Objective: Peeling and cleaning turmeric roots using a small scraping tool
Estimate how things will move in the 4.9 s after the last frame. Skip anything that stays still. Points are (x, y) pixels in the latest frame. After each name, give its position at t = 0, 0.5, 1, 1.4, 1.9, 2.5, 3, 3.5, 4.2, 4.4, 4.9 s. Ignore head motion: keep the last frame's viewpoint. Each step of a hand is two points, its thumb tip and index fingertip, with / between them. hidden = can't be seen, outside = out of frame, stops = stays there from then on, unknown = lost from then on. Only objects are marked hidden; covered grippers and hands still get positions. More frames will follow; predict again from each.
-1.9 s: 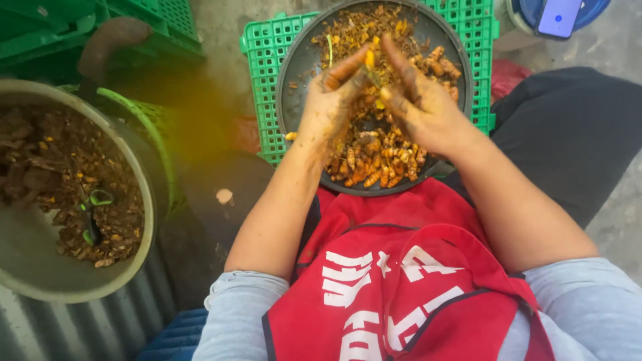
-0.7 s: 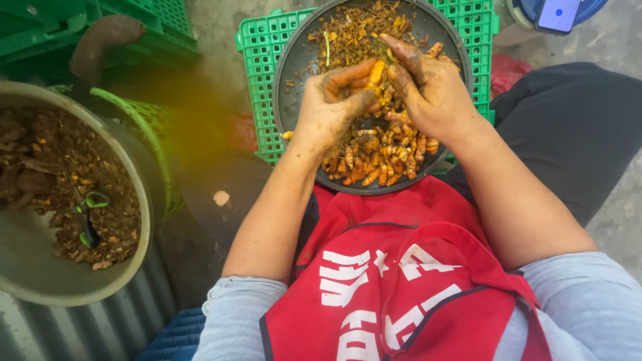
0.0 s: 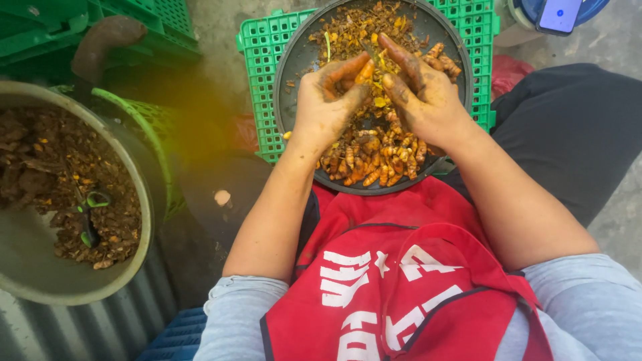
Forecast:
small knife: (401, 76) (401, 109) (368, 77) (379, 61) (365, 76) (373, 66) (359, 76) (378, 60) (365, 73) stops
small turmeric root: (365, 72) (348, 53) (366, 64) (370, 78) (371, 76) (367, 78) (369, 72) stops
left hand: (368, 89)/(369, 58) (355, 62)/(348, 44) (371, 81)/(369, 46) (373, 92)/(375, 66) (368, 89)/(372, 67) (365, 91)/(369, 69) (358, 91)/(368, 58) (369, 81)/(371, 64) (370, 80)/(371, 64) (367, 80)/(370, 61) (365, 78)/(365, 63)
right hand: (387, 76)/(383, 40) (387, 83)/(368, 64) (380, 92)/(379, 42) (386, 82)/(377, 44) (379, 92)/(376, 44) (382, 85)/(374, 47) (377, 95)/(378, 44) (386, 78)/(377, 47) (380, 91)/(380, 41) (379, 91)/(389, 35) (379, 91)/(380, 42)

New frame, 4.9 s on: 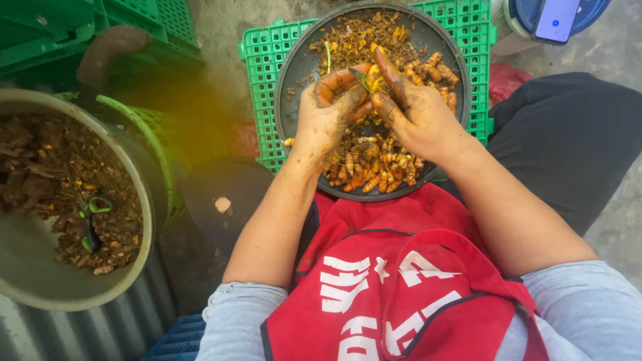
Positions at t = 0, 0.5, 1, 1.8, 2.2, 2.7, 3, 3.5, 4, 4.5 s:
small knife: (363, 81) (364, 82) (364, 86) (368, 80) (398, 67) (380, 74) (372, 86) (382, 77) (384, 77) (369, 85)
left hand: (365, 86)/(365, 71) (361, 88)/(362, 68) (361, 89)/(365, 71) (361, 90)/(359, 75) (364, 88)/(360, 60) (363, 85)/(363, 62) (371, 91)/(370, 66) (370, 95)/(369, 66) (377, 100)/(370, 71) (373, 100)/(373, 70)
right hand: (379, 99)/(380, 51) (380, 98)/(377, 53) (381, 101)/(377, 52) (382, 95)/(374, 57) (396, 81)/(395, 39) (388, 93)/(388, 51) (383, 99)/(388, 45) (389, 91)/(382, 54) (386, 94)/(381, 54) (381, 99)/(378, 55)

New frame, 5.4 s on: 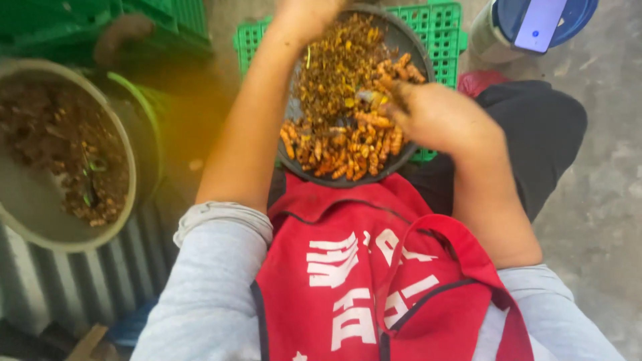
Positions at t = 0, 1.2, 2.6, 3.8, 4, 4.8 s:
small knife: (375, 97) (381, 99) (366, 91) (322, 100) (345, 76) (331, 92)
elongated turmeric root: hidden hidden (327, 81) (310, 68) (321, 70) (312, 63)
left hand: (356, 0)/(343, 1) (328, 102)/(346, 83) (321, 82)/(319, 70) (263, 47)/(329, 44) (272, 46)/(314, 41) (281, 46)/(295, 16)
right hand: (385, 108)/(381, 80) (390, 120)/(379, 90) (367, 112)/(378, 84) (340, 124)/(318, 84) (352, 104)/(335, 66) (348, 115)/(334, 78)

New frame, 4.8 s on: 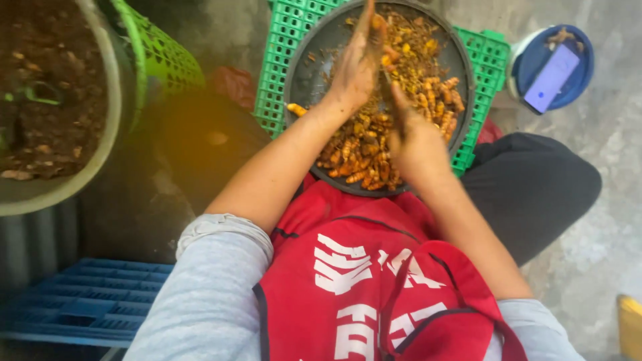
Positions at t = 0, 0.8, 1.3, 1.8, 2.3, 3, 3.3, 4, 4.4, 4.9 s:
small knife: (389, 95) (409, 87) (423, 81) (414, 116) (415, 66) (365, 89) (368, 73) (369, 96) (387, 93) (385, 77)
elongated turmeric root: (386, 58) (390, 65) (411, 74) (405, 84) (379, 64) (369, 61) (359, 68) (379, 59) (383, 58) (382, 66)
left hand: (378, 31)/outside (378, 30)/(376, 4) (424, 78)/(430, 24) (405, 51)/(426, 37) (343, 11)/(391, 27) (319, 15)/(382, 40) (319, 15)/(379, 39) (363, 26)/(387, 11) (370, 23)/(392, 35) (377, 27)/(397, 26)
right hand: (399, 125)/(398, 82) (406, 118)/(403, 73) (407, 85)/(435, 55) (408, 87)/(421, 62) (421, 95)/(426, 47) (382, 125)/(373, 78) (385, 129)/(380, 77) (387, 139)/(379, 87) (402, 130)/(393, 79) (401, 128)/(395, 79)

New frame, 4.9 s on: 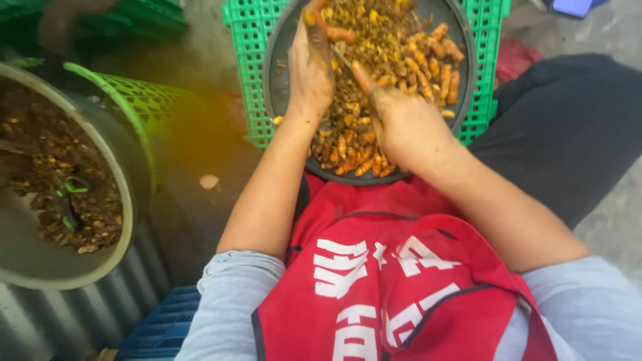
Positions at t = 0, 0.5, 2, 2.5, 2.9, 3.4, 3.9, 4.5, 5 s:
small knife: (347, 65) (365, 50) (332, 77) (359, 50) (340, 70) (358, 62) (384, 60) (409, 42) (400, 45)
elongated turmeric root: (334, 58) (347, 57) (330, 53) (340, 58) (337, 56) (342, 63) (356, 87) (363, 83) (382, 61)
left hand: (302, 29)/(340, 8) (333, 31)/outside (271, 19)/(323, 2) (300, 26)/outside (304, 21)/outside (319, 26)/(334, 3) (316, 24)/outside (349, 92)/(357, 82) (383, 68)/(389, 51)
right hand: (382, 111)/(360, 62) (392, 104)/(365, 49) (367, 119)/(344, 69) (385, 107)/(360, 53) (371, 115)/(350, 65) (382, 101)/(359, 52) (390, 86)/(379, 37) (420, 67)/(424, 62) (375, 84)/(399, 52)

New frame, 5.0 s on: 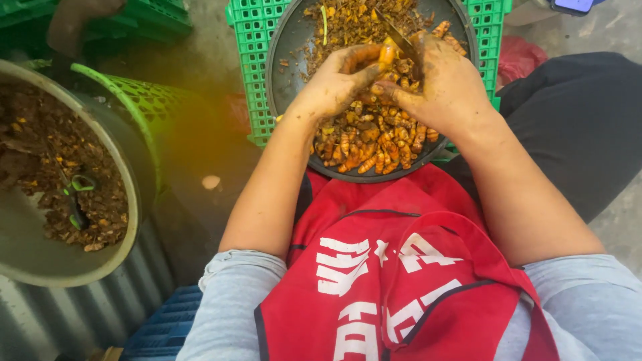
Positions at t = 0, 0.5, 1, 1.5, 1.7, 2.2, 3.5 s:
small knife: (403, 43) (401, 48) (396, 44) (391, 68) (397, 55) (388, 63) (396, 52)
elongated turmeric root: (385, 59) (386, 67) (388, 75) (382, 75) (385, 75) (381, 76) (384, 71)
left hand: (385, 66)/(392, 49) (380, 61)/(380, 41) (379, 52)/(381, 48) (371, 50)/(371, 49) (376, 52)/(374, 52) (370, 58)/(357, 55) (373, 50)/(372, 49)
right hand: (378, 82)/(402, 50) (367, 99)/(398, 48) (365, 109)/(397, 61) (364, 100)/(413, 82) (363, 108)/(412, 71) (366, 100)/(413, 82) (360, 100)/(405, 68)

